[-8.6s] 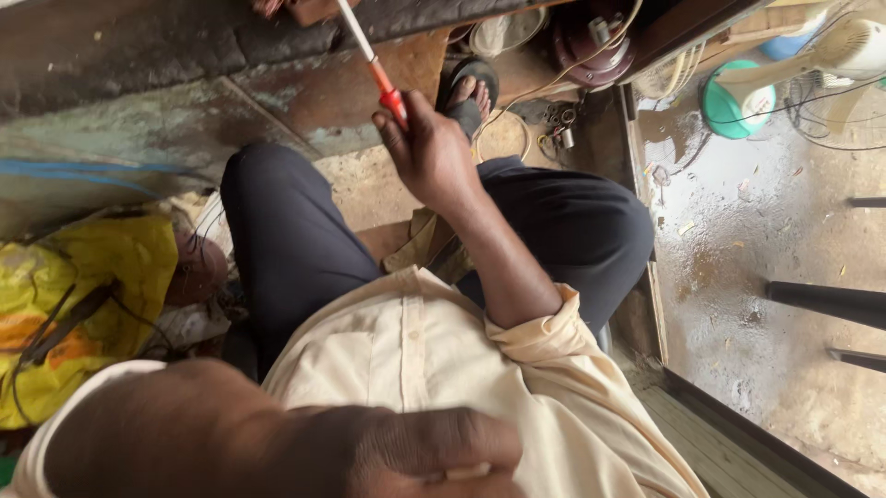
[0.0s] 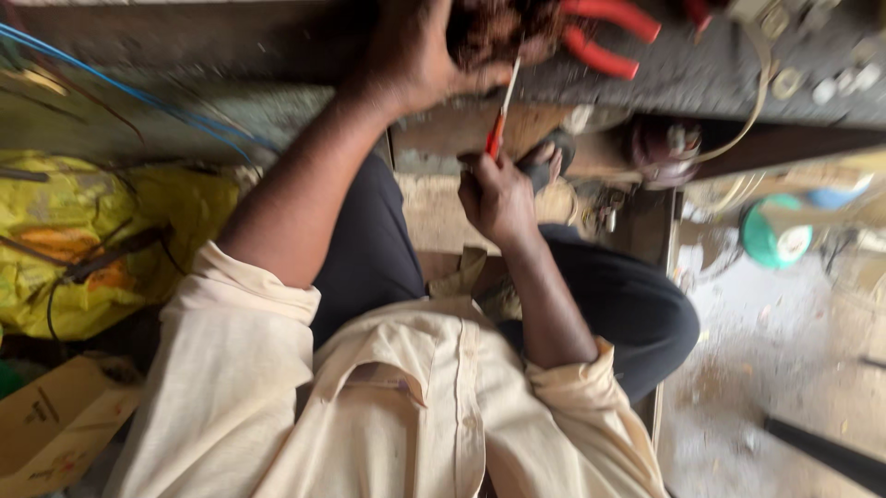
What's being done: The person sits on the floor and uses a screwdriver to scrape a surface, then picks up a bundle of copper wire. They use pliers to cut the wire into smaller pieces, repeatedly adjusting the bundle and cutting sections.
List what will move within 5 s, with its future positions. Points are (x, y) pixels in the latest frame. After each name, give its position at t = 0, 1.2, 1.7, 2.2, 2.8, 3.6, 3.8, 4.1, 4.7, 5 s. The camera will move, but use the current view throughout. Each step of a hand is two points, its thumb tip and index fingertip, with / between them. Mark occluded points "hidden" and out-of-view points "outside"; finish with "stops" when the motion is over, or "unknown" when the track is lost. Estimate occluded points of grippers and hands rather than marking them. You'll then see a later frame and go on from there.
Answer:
red-handled screwdriver: (500, 125) (497, 164) (494, 170) (501, 165) (527, 191) outside outside stops
copper wire bundle on a motor core: (501, 28) (512, 47) (510, 49) (506, 42) (500, 15) stops
left hand: (502, 78)/outside (496, 119)/outside (496, 121)/outside (494, 111)/outside (491, 94)/outside stops
right hand: (468, 178)/(465, 157) (454, 249)/(455, 207) (448, 252)/(452, 209) (465, 230)/(466, 203) (490, 251)/(494, 221) (643, 25)/outside (566, 75)/(581, 42) (563, 73)/(594, 25) (556, 67)/(591, 25) (554, 66)/(590, 25)

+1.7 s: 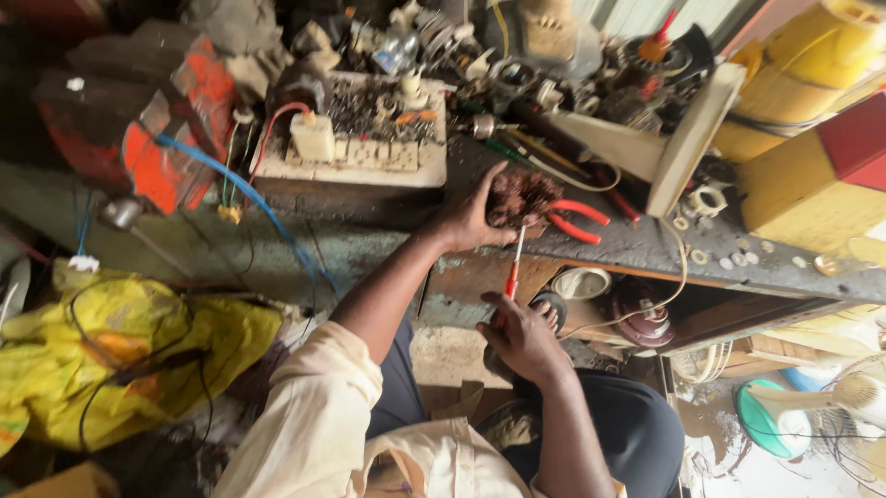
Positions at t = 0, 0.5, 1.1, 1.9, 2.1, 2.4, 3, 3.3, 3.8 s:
red-handled screwdriver: (514, 271) (517, 271) (536, 290) (576, 165) (562, 168) stops
copper wire bundle on a motor core: (522, 199) (520, 195) (517, 181) (516, 180) (518, 183) (519, 180) (520, 182) (519, 180) (514, 176)
left hand: (513, 241)/(500, 158) (512, 235)/(499, 150) (511, 224)/(495, 142) (512, 227)/(496, 142) (513, 225)/(496, 142) (513, 224)/(496, 141) (512, 226)/(495, 144) (512, 225)/(494, 142) (459, 122)/(452, 119)
right hand: (481, 328)/(484, 297) (492, 314)/(493, 295) (511, 333)/(513, 309) (598, 192)/(615, 166) (556, 219)/(563, 200) (553, 218)/(570, 192) (549, 215)/(568, 193) stops

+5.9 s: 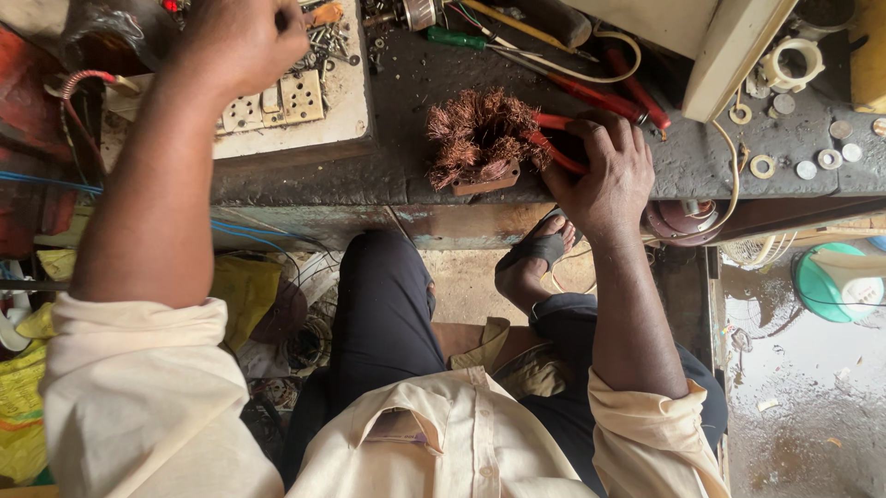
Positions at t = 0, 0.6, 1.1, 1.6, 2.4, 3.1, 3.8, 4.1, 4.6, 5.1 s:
red-handled cutting pliers: (550, 137) (550, 137) (550, 137) (540, 139) (491, 253) (452, 242) (463, 240) (459, 239) (476, 237) (474, 235)
right hand: (553, 165)/(575, 125) (549, 164)/(573, 122) (549, 166)/(578, 114) (561, 161)/(576, 139) (520, 279)/(508, 265) (506, 268)/(492, 251) (510, 258)/(504, 248) (513, 259)/(507, 228) (504, 246)/(498, 243) (488, 246)/(485, 237)

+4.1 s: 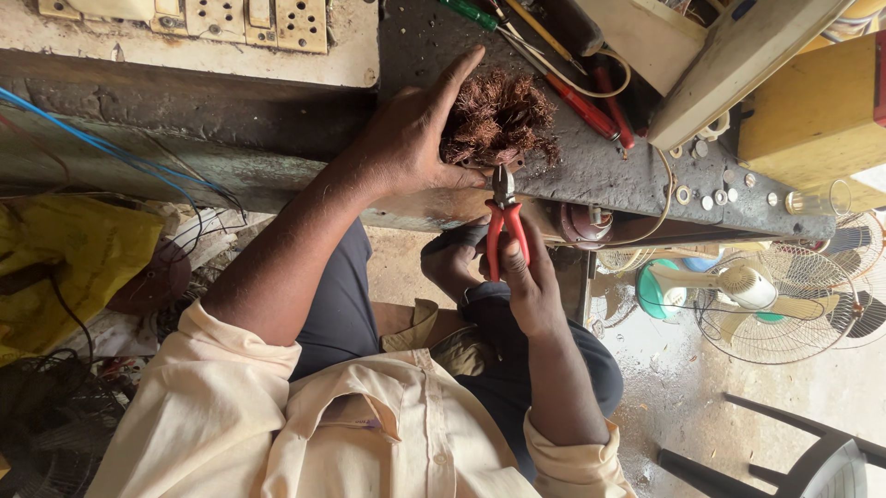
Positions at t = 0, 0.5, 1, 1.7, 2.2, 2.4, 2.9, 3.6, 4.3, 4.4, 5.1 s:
copper wire bundle on a motor core: (497, 120) (496, 121) (495, 122) (491, 122) (494, 123) (495, 124) (494, 124) (488, 130) (478, 136) (477, 133) (466, 119)
red-handled cutting pliers: (504, 217) (499, 219) (493, 216) (488, 224) (496, 219) (499, 221) (499, 220) (482, 218) (471, 225) (469, 224) (459, 206)
left hand: (482, 186)/(473, 44) (482, 189)/(476, 44) (480, 189)/(476, 49) (477, 188)/(471, 51) (477, 189)/(473, 53) (477, 190)/(472, 52) (477, 189)/(472, 52) (472, 195)/(473, 60) (471, 194)/(474, 59) (470, 191)/(472, 58) (463, 177)/(464, 54)
right hand: (513, 246)/(499, 215) (493, 232)/(479, 228) (473, 230)/(468, 220) (481, 246)/(477, 217) (491, 248)/(487, 230) (497, 247)/(490, 229) (498, 238)/(479, 239) (454, 237)/(454, 222) (468, 239)/(447, 220) (469, 238)/(445, 217) (436, 220)/(432, 227)

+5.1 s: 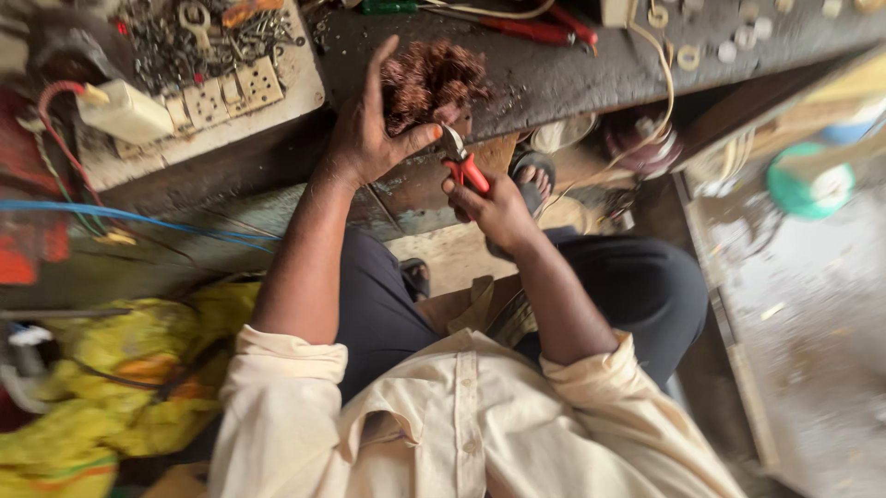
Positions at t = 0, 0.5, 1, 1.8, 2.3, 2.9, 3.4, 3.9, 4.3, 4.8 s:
red-handled cutting pliers: (464, 165) (453, 175) (455, 175) (451, 175) (451, 174) (448, 179) (451, 174) (458, 181) stops
left hand: (438, 136)/(386, 37) (434, 143)/(385, 43) (428, 138)/(377, 43) (428, 143)/(376, 46) (427, 140)/(376, 46) (429, 143)/(379, 45) (434, 149)/(375, 35) stops
right hand: (446, 185)/(451, 194) (435, 193)/(439, 182) (445, 195)/(438, 179) (445, 197)/(441, 183) (437, 192)/(430, 182) (435, 194)/(438, 177) (437, 194)/(443, 178) (445, 204)/(442, 182) (442, 203)/(439, 182) (438, 196)/(440, 178)

